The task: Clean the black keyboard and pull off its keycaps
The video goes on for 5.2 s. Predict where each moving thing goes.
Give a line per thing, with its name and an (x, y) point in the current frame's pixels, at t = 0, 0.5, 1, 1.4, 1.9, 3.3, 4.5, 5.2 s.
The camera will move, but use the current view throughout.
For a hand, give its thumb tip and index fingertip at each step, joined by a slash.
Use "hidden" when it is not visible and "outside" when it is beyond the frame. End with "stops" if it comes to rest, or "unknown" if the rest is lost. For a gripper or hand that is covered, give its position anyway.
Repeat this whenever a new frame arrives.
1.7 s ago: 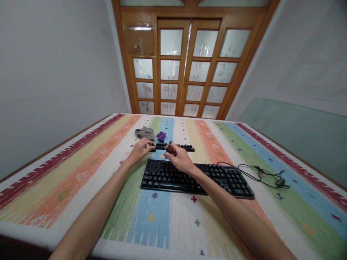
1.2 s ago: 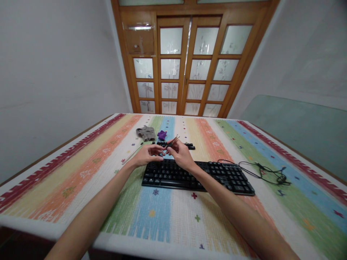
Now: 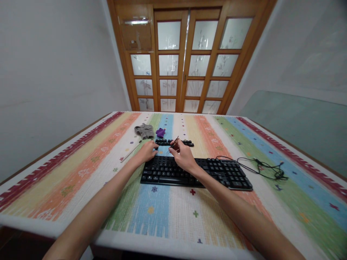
keycap puller: (174, 144) (174, 141) (176, 138) (178, 137) (177, 137) (177, 138) (175, 139) (170, 148)
left hand: (157, 152)/(159, 150) (155, 151)/(158, 149) (161, 152)/(163, 151) (160, 148)/(163, 150) (161, 152)/(164, 151) (159, 148)/(161, 148) (154, 148)/(157, 143) (153, 148)/(153, 141)
right hand: (170, 149)/(170, 146) (170, 147)/(170, 144) (173, 144)/(172, 141) (173, 144)/(173, 141) (173, 143)/(173, 140) (172, 144)/(172, 141) (171, 146)/(171, 143) (166, 155)/(166, 151)

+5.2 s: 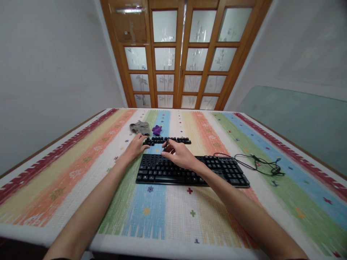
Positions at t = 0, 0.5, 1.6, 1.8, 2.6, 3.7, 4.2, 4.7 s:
keycap puller: (166, 146) (167, 147) (157, 148) (157, 147) (157, 147) (167, 145) (169, 149) (168, 150)
black keycap: hidden hidden hidden hidden hidden (156, 154) (154, 147) (154, 143)
left hand: (149, 146)/(149, 138) (149, 146)/(149, 139) (151, 153)/(153, 154) (153, 159)/(156, 158) (153, 164)/(157, 161) (158, 157)/(156, 153) (156, 149)/(157, 148) (156, 145)/(158, 144)
right hand: (162, 154)/(162, 150) (162, 156)/(163, 152) (156, 155)/(154, 151) (155, 155)/(154, 151) (156, 154)/(156, 151) (164, 152)/(164, 148) (164, 157)/(164, 154) (164, 158)/(165, 154)

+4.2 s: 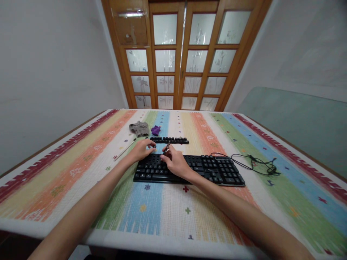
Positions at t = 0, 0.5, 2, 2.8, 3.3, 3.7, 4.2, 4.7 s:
left hand: (154, 149)/(155, 147) (154, 145)/(156, 144) (155, 149)/(157, 149) (152, 160)/(157, 157) (163, 165)/(164, 150) (162, 160)/(164, 151) (162, 161)/(163, 153) (161, 160)/(164, 156)
right hand: (162, 156)/(161, 153) (162, 157)/(162, 154) (163, 155)/(164, 151) (159, 151)/(159, 149) (163, 148)/(164, 145) (166, 149)/(167, 144) (166, 150)/(166, 145) (167, 151)/(166, 148)

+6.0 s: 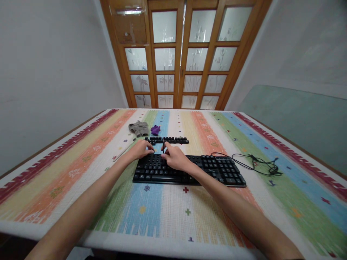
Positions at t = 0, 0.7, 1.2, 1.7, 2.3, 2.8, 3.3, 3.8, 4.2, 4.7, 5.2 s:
keycap puller: (164, 147) (171, 143) (169, 141) (173, 139) (171, 145) (173, 144) (176, 148) (175, 154) (168, 153) (170, 145) (175, 140)
black keycap: (152, 150) (156, 145) (156, 144) (156, 142) stops
black keycap: hidden hidden hidden (169, 150) (165, 153) (166, 154) (160, 147) (160, 143) (160, 143) (159, 143) hidden
left hand: (153, 152)/(154, 152) (156, 147)/(157, 147) (156, 145)/(156, 146) (158, 145)/(159, 142) (167, 160)/(166, 151) (164, 157)/(167, 154) (160, 149)/(162, 149) (161, 145)/(162, 144) (160, 144)/(160, 144) (159, 145)/(161, 144) (164, 154)/(169, 143)
right hand: (163, 157)/(161, 152) (168, 151)/(167, 147) (166, 149)/(164, 146) (170, 147)/(170, 143) (169, 149)/(169, 145) (170, 150)/(169, 147) (172, 155)/(172, 151) (171, 161)/(171, 156) (167, 161)/(164, 156) (168, 151)/(167, 148) (173, 143)/(173, 139)

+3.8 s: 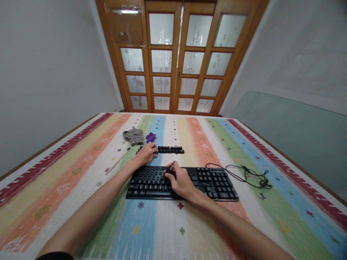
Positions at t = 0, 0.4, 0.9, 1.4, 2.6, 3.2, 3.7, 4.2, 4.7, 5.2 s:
keycap puller: (170, 168) (163, 166) (166, 157) (171, 153) (175, 159) (178, 159) (178, 160) (178, 164) (176, 169) (165, 165)
black keycap: hidden hidden (164, 169) (163, 165) (162, 160) (158, 153) stops
left hand: (156, 155)/(158, 154) (155, 154)/(156, 153) (154, 155)/(156, 154) (159, 167)/(164, 156) (161, 162)/(162, 161) (158, 155)/(159, 155) (155, 155)/(156, 155) (155, 155)/(156, 153) (155, 159)/(157, 159) (163, 182)/(165, 177)
right hand: (167, 174)/(166, 170) (162, 174)/(160, 169) (164, 163)/(163, 160) (168, 156)/(168, 152) (173, 165)/(171, 161) (174, 165)/(174, 161) (175, 166)/(174, 161) (174, 169)/(175, 165) (173, 173)/(173, 169) (166, 173)/(164, 168)

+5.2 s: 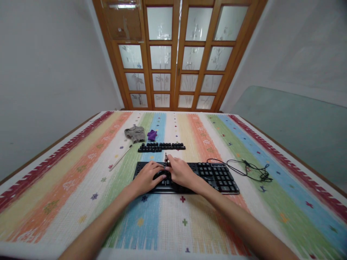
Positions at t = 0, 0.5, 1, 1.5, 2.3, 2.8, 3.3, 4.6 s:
keycap puller: (166, 160) (172, 153) (176, 155) (179, 158) (182, 162) (177, 166) (177, 156) (185, 154)
black keycap: hidden (166, 165) (170, 165) (169, 164) (164, 153) stops
left hand: (165, 177)/(167, 172) (170, 173)/(168, 159) (171, 171)/(169, 164) (168, 165)/(169, 163) (163, 155)/(166, 155) (163, 152)/(165, 152) (163, 151)/(164, 151) (176, 168)/(178, 152)
right hand: (168, 169)/(166, 164) (170, 158)/(170, 154) (175, 159)/(173, 154) (177, 162)/(175, 158) (179, 168)/(178, 167) (174, 171)/(172, 171) (172, 158)/(174, 163) (187, 148)/(183, 154)

